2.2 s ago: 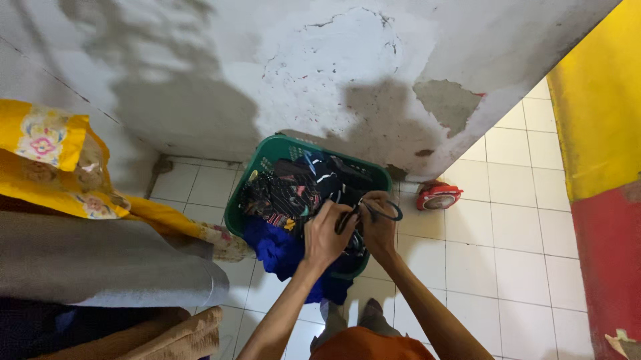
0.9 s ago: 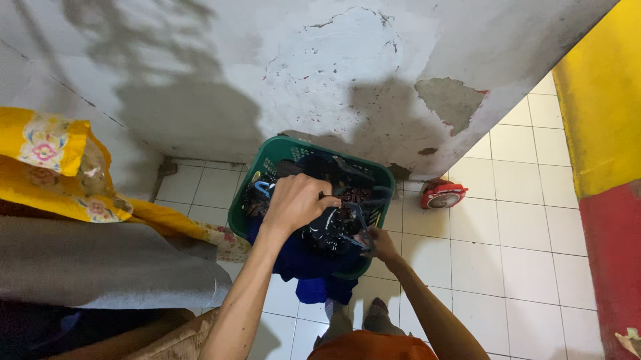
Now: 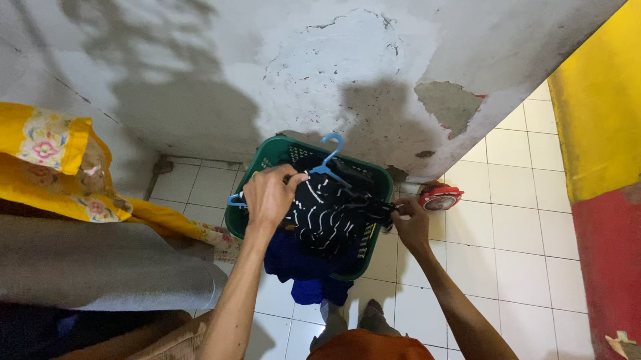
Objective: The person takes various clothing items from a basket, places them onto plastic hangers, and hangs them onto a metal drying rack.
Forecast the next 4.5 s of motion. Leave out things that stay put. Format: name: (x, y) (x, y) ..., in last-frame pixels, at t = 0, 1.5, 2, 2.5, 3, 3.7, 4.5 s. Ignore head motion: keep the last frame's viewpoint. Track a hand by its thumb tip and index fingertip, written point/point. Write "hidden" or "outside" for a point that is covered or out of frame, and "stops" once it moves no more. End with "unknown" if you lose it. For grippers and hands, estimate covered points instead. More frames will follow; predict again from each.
black shirt with white stripes: (325, 215) (339, 224) (326, 223) (345, 243) (341, 217) (339, 218) (328, 228)
blue plastic hanger: (322, 170) (349, 196) (343, 200) (361, 214) (323, 187) (303, 202) (314, 200)
left hand: (307, 175)/(295, 175) (295, 182)/(294, 184) (301, 187)/(292, 187) (306, 203)/(300, 194) (315, 195)/(323, 191) (286, 202)/(297, 194) (300, 206)/(307, 202)
right hand: (393, 211)/(395, 201) (363, 194)/(363, 192) (348, 208)/(352, 207) (365, 210)/(367, 211) (417, 196)/(419, 204) (423, 190)/(420, 192) (377, 218)/(391, 217)

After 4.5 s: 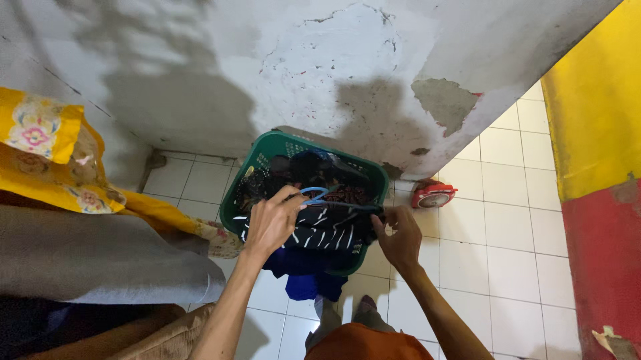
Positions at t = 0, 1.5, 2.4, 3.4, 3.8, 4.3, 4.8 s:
black shirt with white stripes: (325, 228) (334, 223) (328, 223) (331, 231) (335, 221) (334, 225) (331, 213)
blue plastic hanger: (312, 200) (306, 202) (322, 195) (336, 199) (353, 184) (354, 191) (379, 181)
left hand: (298, 205)/(305, 201) (300, 209)/(305, 199) (302, 203)/(315, 194) (323, 207)/(327, 199) (307, 201)/(303, 187) (308, 204)/(307, 197) (280, 189)/(276, 184)
right hand: (374, 219)/(387, 218) (394, 190)/(392, 196) (360, 203)/(366, 194) (343, 206)/(344, 199) (360, 190)/(360, 188) (358, 196)/(358, 190) (383, 188)/(384, 186)

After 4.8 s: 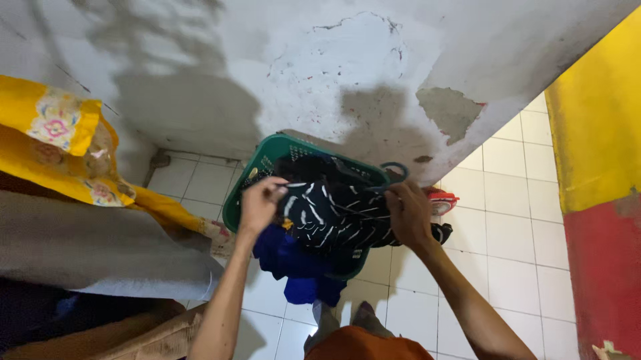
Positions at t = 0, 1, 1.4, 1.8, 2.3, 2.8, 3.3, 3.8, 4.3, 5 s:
black shirt with white stripes: (335, 215) (339, 225) (342, 232) (347, 226) (343, 224) (339, 224) (338, 232) (340, 232) (336, 233) (335, 236)
blue plastic hanger: (386, 185) (371, 203) (370, 204) (371, 199) (378, 200) (375, 209) (380, 210) (368, 209) (353, 223) (345, 238)
left hand: (286, 188)/(283, 183) (307, 202)/(310, 193) (324, 215)/(325, 211) (332, 213)/(333, 196) (305, 201)/(304, 196) (295, 194)/(288, 195) (296, 201)/(286, 196) (303, 209)/(300, 202) (301, 206)/(304, 199) (287, 226)/(299, 216)
right hand: (389, 193)/(390, 191) (375, 207)/(374, 204) (377, 207)/(380, 206) (376, 204)/(379, 203) (383, 203)/(385, 202) (383, 214)/(384, 213) (389, 212)/(388, 212) (375, 217)/(378, 215) (364, 227)/(364, 228) (370, 224)/(371, 223)

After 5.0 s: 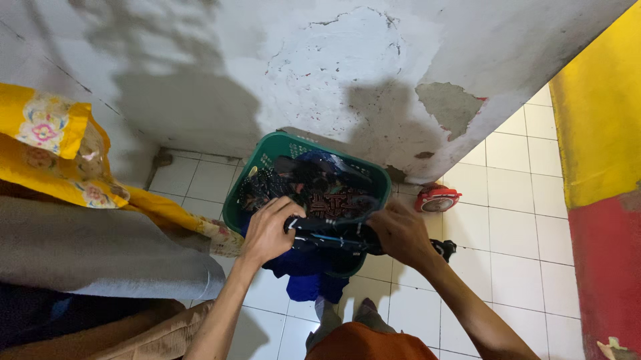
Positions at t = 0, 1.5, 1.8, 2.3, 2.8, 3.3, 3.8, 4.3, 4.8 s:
black shirt with white stripes: (335, 236) (330, 242) (336, 240) (330, 232) (344, 242) (343, 240) (340, 242) (347, 242) (347, 242)
blue plastic hanger: (346, 238) (340, 230) (357, 225) (384, 222) (374, 230) (385, 223) (385, 220) (383, 222) (374, 225)
left hand: (288, 227)/(299, 217) (302, 221)/(300, 215) (316, 231)/(309, 210) (267, 217)/(269, 207) (319, 230)/(320, 229) (308, 237)/(309, 217) (304, 234)/(306, 222) (316, 237)/(321, 217) (325, 236)/(332, 224)
right hand: (371, 223)/(371, 222) (349, 237)/(350, 234) (362, 229)/(358, 223) (386, 225)/(382, 221) (375, 233)/(376, 230) (383, 228)/(381, 222) (385, 225)/(384, 223) (382, 228)/(382, 224) (377, 230)/(374, 224)

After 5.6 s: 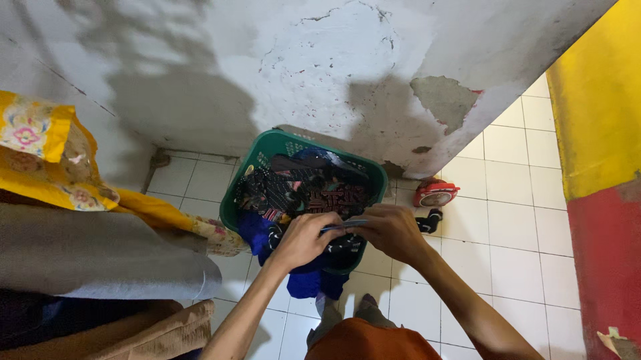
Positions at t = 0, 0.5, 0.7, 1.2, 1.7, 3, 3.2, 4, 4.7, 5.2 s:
black shirt with white stripes: (343, 243) (324, 228) (320, 225) (318, 228) (318, 229) (335, 187) (338, 179) (235, 312) outside outside
blue plastic hanger: (346, 224) (321, 203) (306, 202) (300, 211) (295, 203) (358, 117) (356, 95) outside outside outside
left hand: (339, 234)/(339, 228) (314, 212)/(312, 211) (301, 212)/(298, 206) (290, 213)/(293, 209) (287, 209)/(289, 204) (302, 178)/(295, 157) (295, 200)/(292, 183) (247, 349)/(228, 345) outside outside
right hand: (355, 232)/(351, 223) (378, 217)/(381, 198) (387, 211)/(386, 201) (391, 199)/(386, 191) (353, 209)/(344, 206) (360, 128)/(364, 125) (352, 112)/(351, 106) outside outside outside

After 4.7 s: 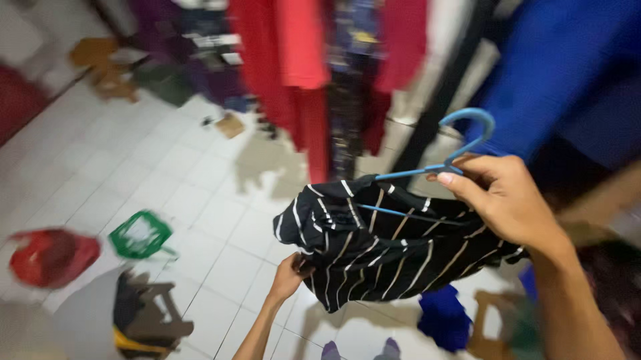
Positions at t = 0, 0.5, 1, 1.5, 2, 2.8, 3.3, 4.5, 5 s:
black shirt with white stripes: (386, 245) (313, 213) (285, 179) (257, 122) (275, 37) outside (316, 16) hidden hidden
blue plastic hanger: (446, 168) (313, 144) (273, 114) (252, 31) outside outside hidden hidden hidden
left hand: (311, 270)/(306, 264) (250, 222)/(246, 216) (258, 131)/(259, 122) (241, 55)/(246, 36) outside outside (286, 86)/(296, 75) (436, 325)/(451, 329) outside
right hand: (442, 179)/(438, 178) (320, 155)/(312, 141) (279, 126)/(278, 117) (255, 48)/(262, 32) outside outside (284, 85)/(301, 80) (426, 334)/(430, 332) outside/(621, 356)

